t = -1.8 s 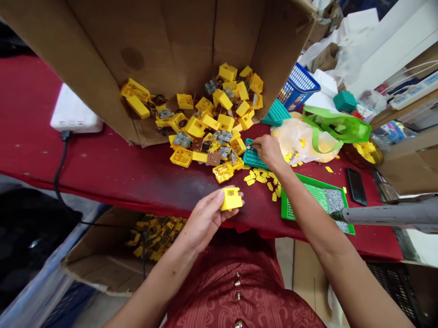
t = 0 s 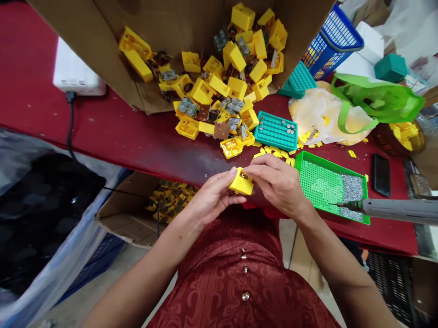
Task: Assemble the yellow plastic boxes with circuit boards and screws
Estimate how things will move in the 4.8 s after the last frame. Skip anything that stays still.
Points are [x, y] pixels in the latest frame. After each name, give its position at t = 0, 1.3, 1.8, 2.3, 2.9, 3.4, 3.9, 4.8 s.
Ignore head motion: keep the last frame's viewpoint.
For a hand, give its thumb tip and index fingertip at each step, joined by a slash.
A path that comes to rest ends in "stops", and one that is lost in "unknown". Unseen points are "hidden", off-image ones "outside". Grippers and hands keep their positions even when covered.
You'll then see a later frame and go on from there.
yellow plastic box: [242, 182] [230, 177] [231, 177] [237, 171] [243, 177] [243, 183] [244, 185] [238, 175]
left hand: [241, 169]/[246, 175] [236, 171]/[236, 169] [239, 171]/[239, 168] [249, 178]/[242, 163] [250, 187]/[249, 167] [249, 178]/[251, 173] [251, 183]/[250, 176] [245, 178]/[240, 163]
right hand: [252, 173]/[241, 173] [262, 126]/[259, 133] [263, 129]/[260, 134] [242, 172]/[242, 173] [246, 177]/[253, 177] [277, 166]/[280, 170] [256, 177]/[255, 184] [261, 167]/[255, 166]

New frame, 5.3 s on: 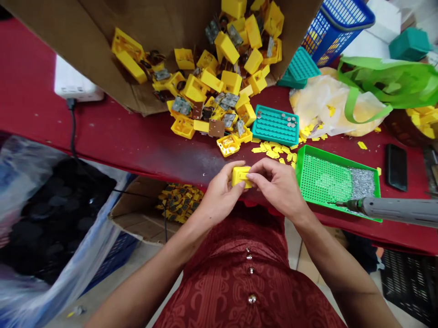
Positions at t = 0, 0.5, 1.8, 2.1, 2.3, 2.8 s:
yellow plastic box: [242, 177] [238, 181] [284, 190] [287, 189] stops
grey electric screwdriver: [397, 210] [397, 210] outside outside outside outside
left hand: [249, 183]/[247, 164] [242, 175]/[242, 170] [299, 198]/[285, 181] [303, 196]/[287, 180] stops
right hand: [249, 175]/[249, 178] [251, 174]/[255, 172] [409, 177]/[405, 161] [354, 155]/[344, 146] [371, 155]/[354, 146] [367, 156]/[358, 146]

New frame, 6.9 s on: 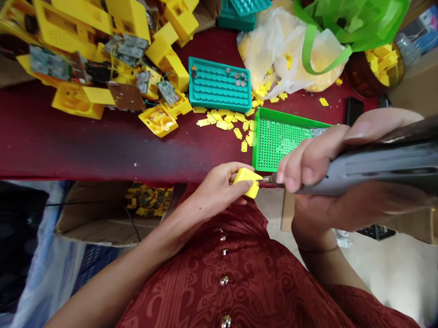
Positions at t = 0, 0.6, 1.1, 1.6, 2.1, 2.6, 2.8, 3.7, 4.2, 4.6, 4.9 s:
yellow plastic box: [247, 182] [249, 176] [124, 206] hidden hidden hidden hidden hidden hidden hidden hidden
grey electric screwdriver: [370, 169] [388, 186] [341, 141] [343, 163] stops
open yellow box with long side piece: [158, 120] [158, 120] [158, 120] [158, 120] [60, 93] [47, 136] [56, 134] [104, 143] stops
open yellow plastic box: hidden hidden hidden hidden hidden hidden [154, 97] [176, 101] [170, 148] [184, 133] [174, 99]
small wired circuit board: hidden hidden hidden hidden hidden hidden hidden [192, 138] [191, 152] [195, 163] [183, 140]
left hand: [257, 187]/[259, 175] [256, 179]/[259, 169] [129, 207]/[142, 197] [161, 144]/[137, 120] [156, 123]/[122, 96] [121, 148]/[93, 112] [105, 139]/[65, 100] [161, 159]/[181, 158] [140, 123]/[179, 139] [188, 144]/[187, 110] [174, 104]/[180, 83]

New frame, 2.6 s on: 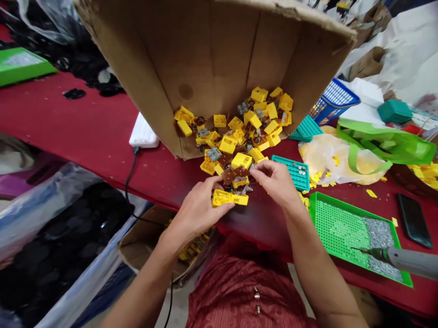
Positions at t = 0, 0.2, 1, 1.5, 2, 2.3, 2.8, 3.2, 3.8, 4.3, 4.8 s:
open yellow box with long side piece: [226, 198] [219, 193] stops
open yellow plastic box: hidden [258, 177] [279, 187] [266, 213] [282, 207] [279, 186] [265, 196] [264, 223] [267, 229] [266, 224] [268, 227]
small wired circuit board: hidden hidden [283, 210] [282, 220] [284, 229] [276, 210] [276, 194] [270, 207] stops
small round black speaker: hidden hidden hidden hidden hidden hidden hidden [294, 216] [281, 225] [277, 228] [276, 227]
left hand: [230, 202]/[224, 179] [223, 194]/[215, 171] [261, 219]/[264, 219] [257, 195]/[264, 204] [282, 215]/[284, 193] [281, 190]/[282, 178] [275, 201]/[274, 195] [261, 213]/[274, 216] [270, 224]/[271, 221] [267, 220]/[268, 217] [268, 223]/[271, 221]
right hand: [252, 168]/[252, 173] [253, 163]/[254, 163] [273, 194]/[281, 178] [265, 223]/[260, 203] [286, 193]/[274, 201] [308, 175]/[272, 185] [292, 201]/[288, 197] [294, 213]/[284, 205] [284, 225]/[281, 217] [285, 237]/[275, 226] [279, 229]/[275, 232]

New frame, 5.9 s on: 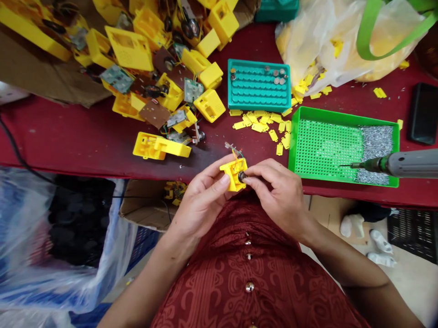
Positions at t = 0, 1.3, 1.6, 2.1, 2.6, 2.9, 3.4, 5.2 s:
grey electric screwdriver: [405, 164] [405, 164] [405, 164] [405, 164] [405, 164] [405, 164] [405, 164] outside
open yellow plastic box: [235, 174] [234, 199] [225, 204] [202, 189] [209, 190] [218, 197] [226, 192] [267, 178]
small wired circuit board: [233, 149] [242, 159] [233, 161] [206, 196] [207, 217] [219, 199] [226, 198] [268, 178]
small round black speaker: [242, 177] [241, 207] [229, 211] [207, 194] [216, 197] hidden hidden hidden
left hand: [236, 175]/[236, 156] [253, 204]/[248, 179] [237, 209]/[239, 184] [210, 195]/[212, 173] [223, 193]/[222, 170] [214, 201]/[230, 171] [239, 207]/[234, 176] [279, 175]/[272, 159]
right hand: [247, 176]/[243, 178] [253, 177]/[245, 157] [243, 166]/[240, 155] [215, 202]/[205, 204] [222, 220]/[207, 227] [231, 194]/[220, 200] [237, 190]/[230, 201] outside

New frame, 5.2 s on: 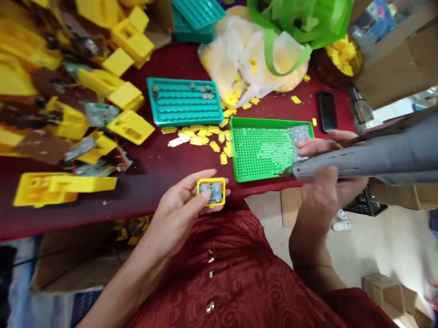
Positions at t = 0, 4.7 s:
grey electric screwdriver: [373, 157] [368, 132]
open yellow plastic box: [211, 192] [181, 190]
small wired circuit board: [212, 192] [181, 190]
left hand: [219, 187]/[216, 171] [188, 185]/[189, 172]

